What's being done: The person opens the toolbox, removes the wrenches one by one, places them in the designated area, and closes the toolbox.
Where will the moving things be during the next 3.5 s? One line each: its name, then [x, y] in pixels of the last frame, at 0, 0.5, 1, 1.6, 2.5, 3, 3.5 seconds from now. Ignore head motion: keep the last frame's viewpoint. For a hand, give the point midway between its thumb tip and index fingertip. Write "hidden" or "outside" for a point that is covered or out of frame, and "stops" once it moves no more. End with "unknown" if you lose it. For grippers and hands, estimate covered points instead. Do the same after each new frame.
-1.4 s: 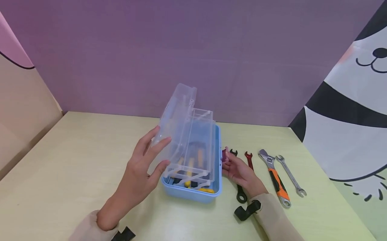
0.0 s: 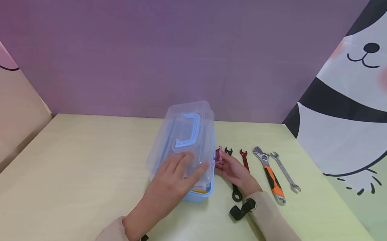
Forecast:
left hand: [204, 164] [213, 176] [212, 178] [213, 177] [213, 178] [212, 178] [210, 180]

